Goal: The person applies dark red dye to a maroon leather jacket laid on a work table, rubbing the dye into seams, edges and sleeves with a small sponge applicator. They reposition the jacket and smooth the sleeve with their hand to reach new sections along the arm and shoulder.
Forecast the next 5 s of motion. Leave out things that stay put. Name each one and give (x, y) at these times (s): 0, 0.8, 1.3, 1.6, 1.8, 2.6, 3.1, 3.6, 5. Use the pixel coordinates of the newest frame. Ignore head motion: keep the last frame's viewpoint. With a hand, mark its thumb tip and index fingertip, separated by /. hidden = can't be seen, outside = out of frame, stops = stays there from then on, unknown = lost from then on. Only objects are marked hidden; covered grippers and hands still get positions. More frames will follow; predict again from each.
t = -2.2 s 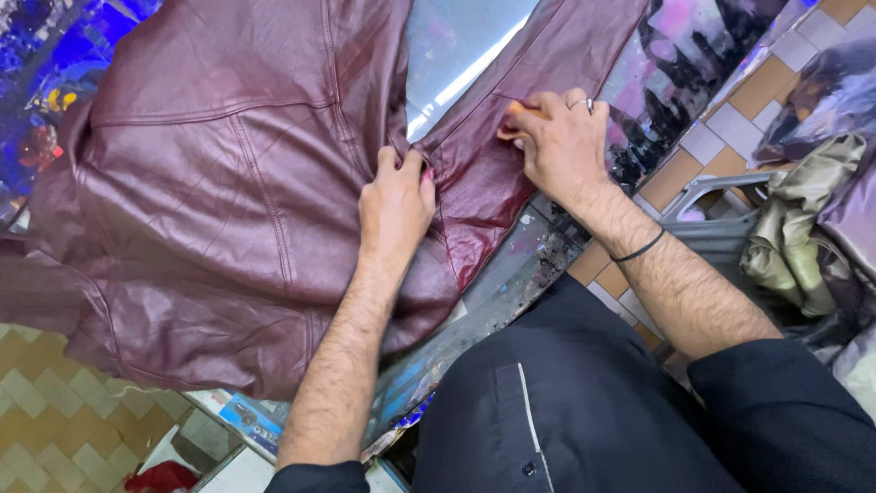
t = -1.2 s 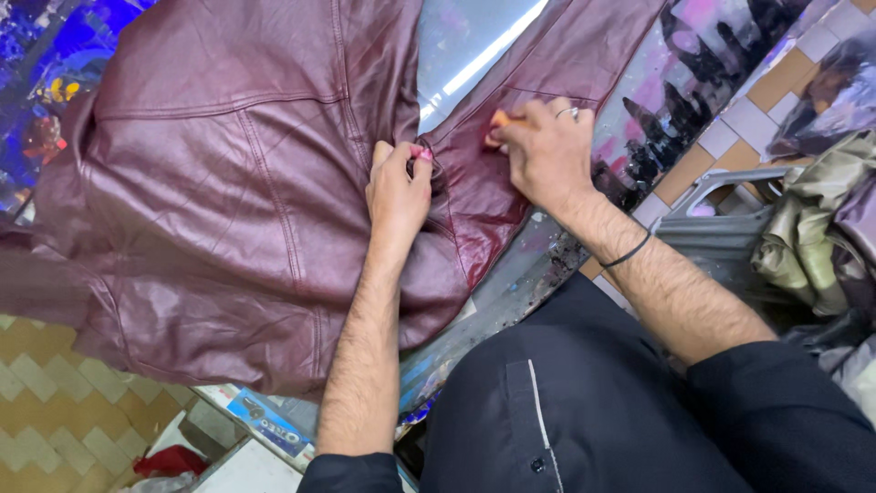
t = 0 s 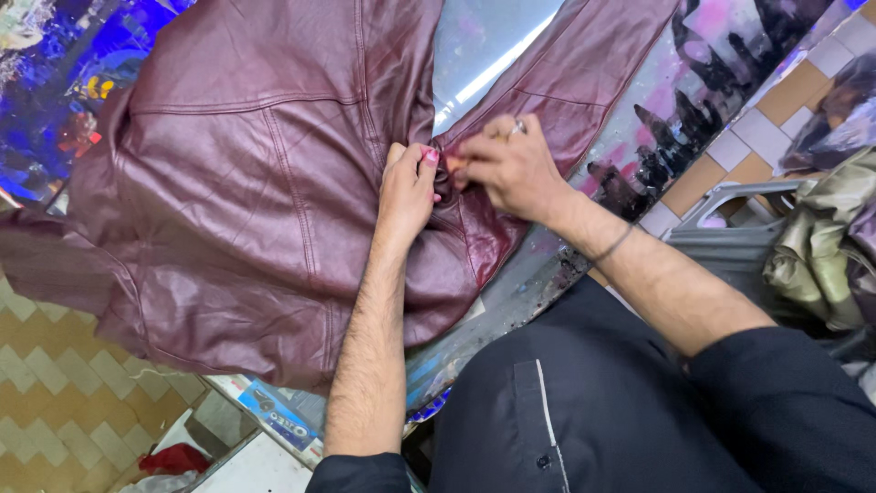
maroon leather jacket: (308, 167) (291, 185) (295, 194) (297, 199) (301, 203) (312, 222) stops
dye-stained orange sponge applicator: (454, 166) (509, 158) (468, 262) (525, 214) (533, 225) (496, 247) (483, 266) (515, 235) (508, 244)
left hand: (433, 150)/(437, 157) (444, 182)/(442, 159) (429, 213)/(408, 173) (443, 234)/(431, 199) (488, 300)/(472, 279) (479, 284)/(464, 276) (479, 292)/(462, 276) (472, 300)/(463, 282) (486, 275)/(471, 272)
right hand: (473, 157)/(461, 159) (515, 194)/(494, 185) (503, 258)/(475, 251) (536, 237)/(524, 223) (539, 250)/(532, 235) (509, 271)/(482, 261) (506, 277)/(484, 267) (517, 263)/(497, 251) (514, 262)/(505, 243)

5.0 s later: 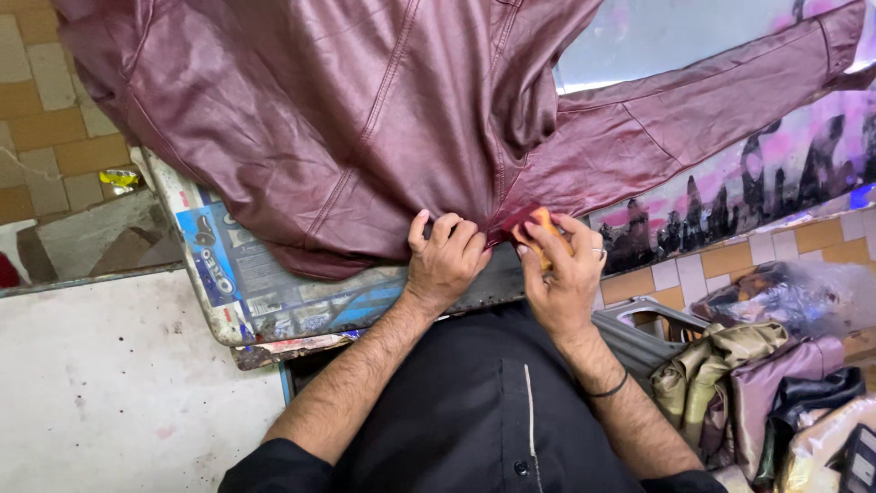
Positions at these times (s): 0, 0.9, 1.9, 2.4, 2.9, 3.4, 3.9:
maroon leather jacket: (372, 93) (370, 93) (375, 96) (374, 92) (367, 73) (370, 74) (379, 76)
dye-stained orange sponge applicator: (537, 229) (542, 219) (524, 229) (491, 236) (555, 224) (540, 193) (587, 204)
left hand: (489, 247)/(481, 237) (489, 246)/(482, 236) (490, 252)/(483, 231) (475, 266)/(475, 228) (479, 272)/(480, 237) (457, 275)/(469, 236) (457, 272)/(460, 240)
right hand: (530, 248)/(537, 226) (532, 240)/(537, 217) (518, 249)/(515, 228) (517, 262)/(502, 244) (590, 234)/(574, 220) (552, 215)/(532, 208) (614, 218)/(596, 204)

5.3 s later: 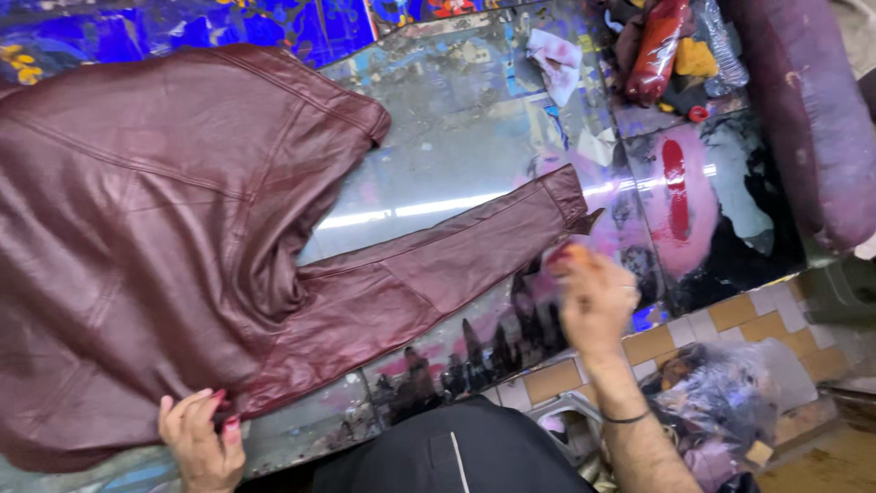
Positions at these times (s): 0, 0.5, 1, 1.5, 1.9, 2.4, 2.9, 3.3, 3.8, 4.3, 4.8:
maroon leather jacket: (164, 246) (190, 246) stops
dye-stained orange sponge applicator: (569, 256) (689, 246) (682, 249) (551, 207) (568, 165) (580, 209) (560, 176) (562, 213) (547, 225) (541, 184) (528, 196)
left hand: (236, 413)/(215, 388) (250, 389)/(226, 366) (251, 379)/(222, 366) (532, 252)/(526, 223) (528, 255)/(519, 223) (529, 255)/(521, 221) (527, 259)/(519, 223) (526, 258)/(520, 226) (508, 271)/(497, 229) (505, 273)/(477, 213) (487, 269)/(461, 213)
right hand: (568, 280)/(571, 264) (673, 264)/(682, 244) (667, 260)/(692, 251) (564, 216)/(553, 205) (569, 189)/(552, 180) (576, 228)/(570, 219) (556, 193)/(552, 184) (567, 228)/(561, 218) (556, 241)/(554, 225) (537, 203)/(527, 198) (529, 211)/(520, 205)

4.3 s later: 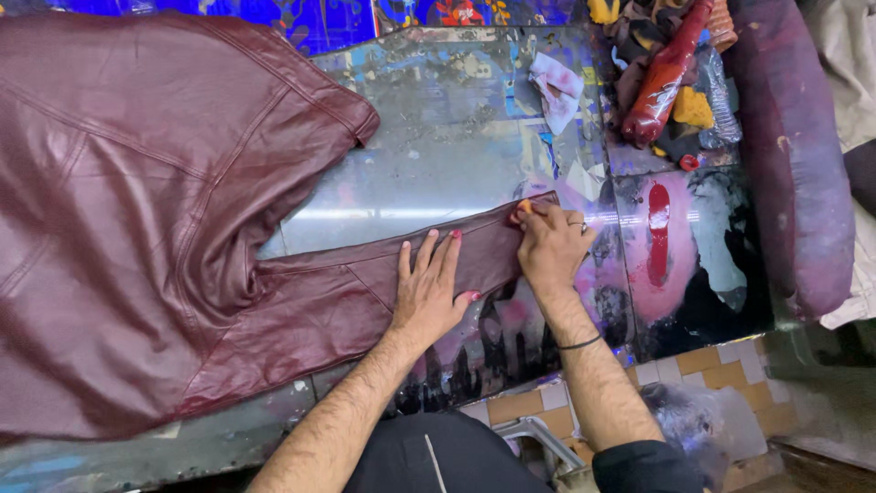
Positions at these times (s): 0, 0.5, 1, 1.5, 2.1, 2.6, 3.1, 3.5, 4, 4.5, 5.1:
dye-stained orange sponge applicator: (523, 211) (509, 221) (487, 226) (519, 209) (447, 235) (408, 244) (357, 257) (471, 222) (536, 201) (684, 275) (662, 291)
left hand: (474, 296)/(454, 232) (457, 290)/(437, 228) (451, 291)/(430, 221) (449, 290)/(432, 225) (384, 287)/(363, 233) (360, 288)/(328, 234) (356, 290)/(322, 232) (352, 298)/(320, 236) (345, 297)/(324, 244) (224, 373)/(193, 353) (133, 433)/(94, 405)
right hand: (517, 230)/(507, 223) (507, 237)/(499, 229) (502, 232)/(499, 222) (509, 228)/(504, 216) (462, 243)/(456, 232) (422, 254)/(415, 242) (372, 270)/(363, 256) (471, 238)/(460, 230) (528, 217)/(526, 206) (660, 267)/(695, 262) (666, 303)/(672, 296)

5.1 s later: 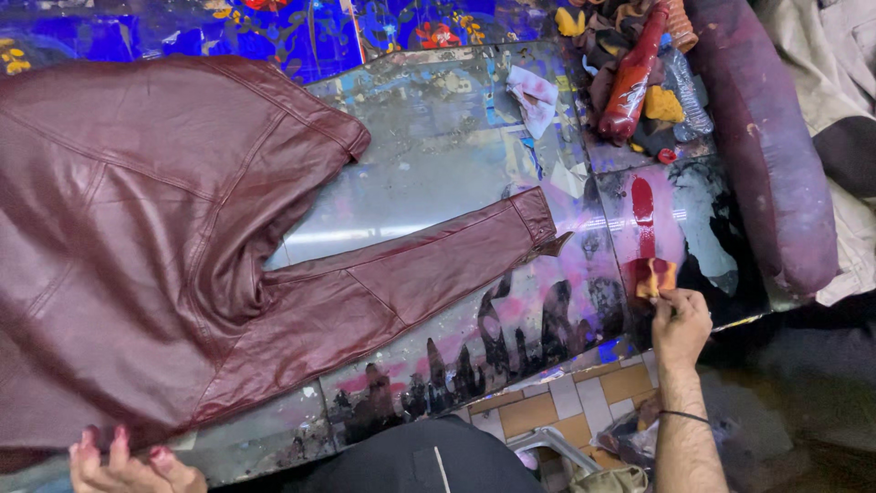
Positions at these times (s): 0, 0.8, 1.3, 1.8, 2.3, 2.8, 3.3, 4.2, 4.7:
maroon leather jacket: (148, 249) (100, 260) (23, 331) (62, 369) (134, 327) (140, 316) (183, 253) (139, 283) (175, 269)
left hand: (153, 444)/(116, 420) (103, 435)/(97, 390) outside unknown
right hand: (659, 290)/(665, 283) (514, 259)/(515, 234) (500, 275)/(507, 268) (541, 308)/(541, 273) (561, 319)/(591, 296) (549, 325)/(573, 295) (562, 267)/(587, 245) (578, 293)/(621, 287) (596, 315)/(626, 305)

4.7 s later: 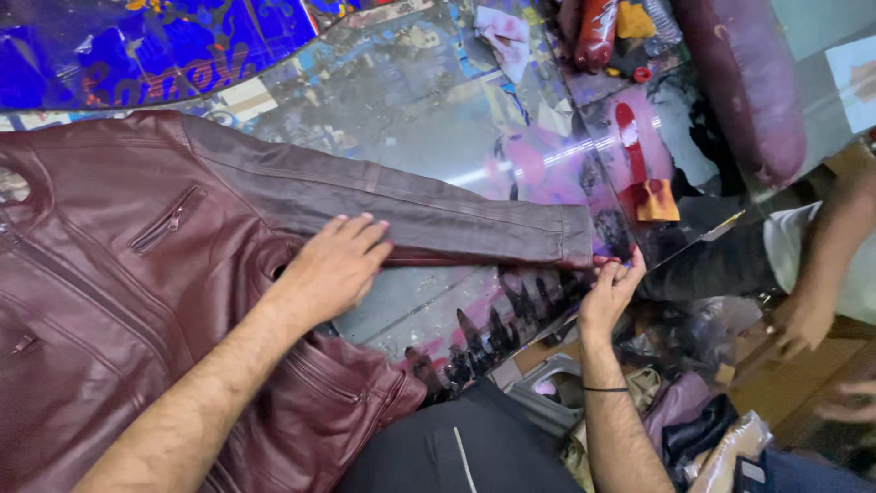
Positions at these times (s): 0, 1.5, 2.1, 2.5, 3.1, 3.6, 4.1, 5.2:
maroon leather jacket: (185, 301) (243, 289) stops
dye-stained orange sponge applicator: (654, 201) (654, 201) (663, 189) (659, 195) (607, 214) (571, 228) (597, 201) (559, 201)
left hand: (371, 275)/(384, 241) (542, 280)/(542, 257) (537, 262)/(539, 248) (537, 259)/(539, 248) (537, 259)/(539, 240) (536, 259)/(539, 238) (537, 256)/(539, 237) (536, 254)/(543, 195)
right hand: (611, 244)/(636, 228) (670, 230)/(719, 214) (653, 188)/(664, 163) (648, 205)/(650, 184) (622, 224)/(625, 209) (591, 230)/(581, 225) (604, 223)/(602, 210) (571, 207)/(565, 199)

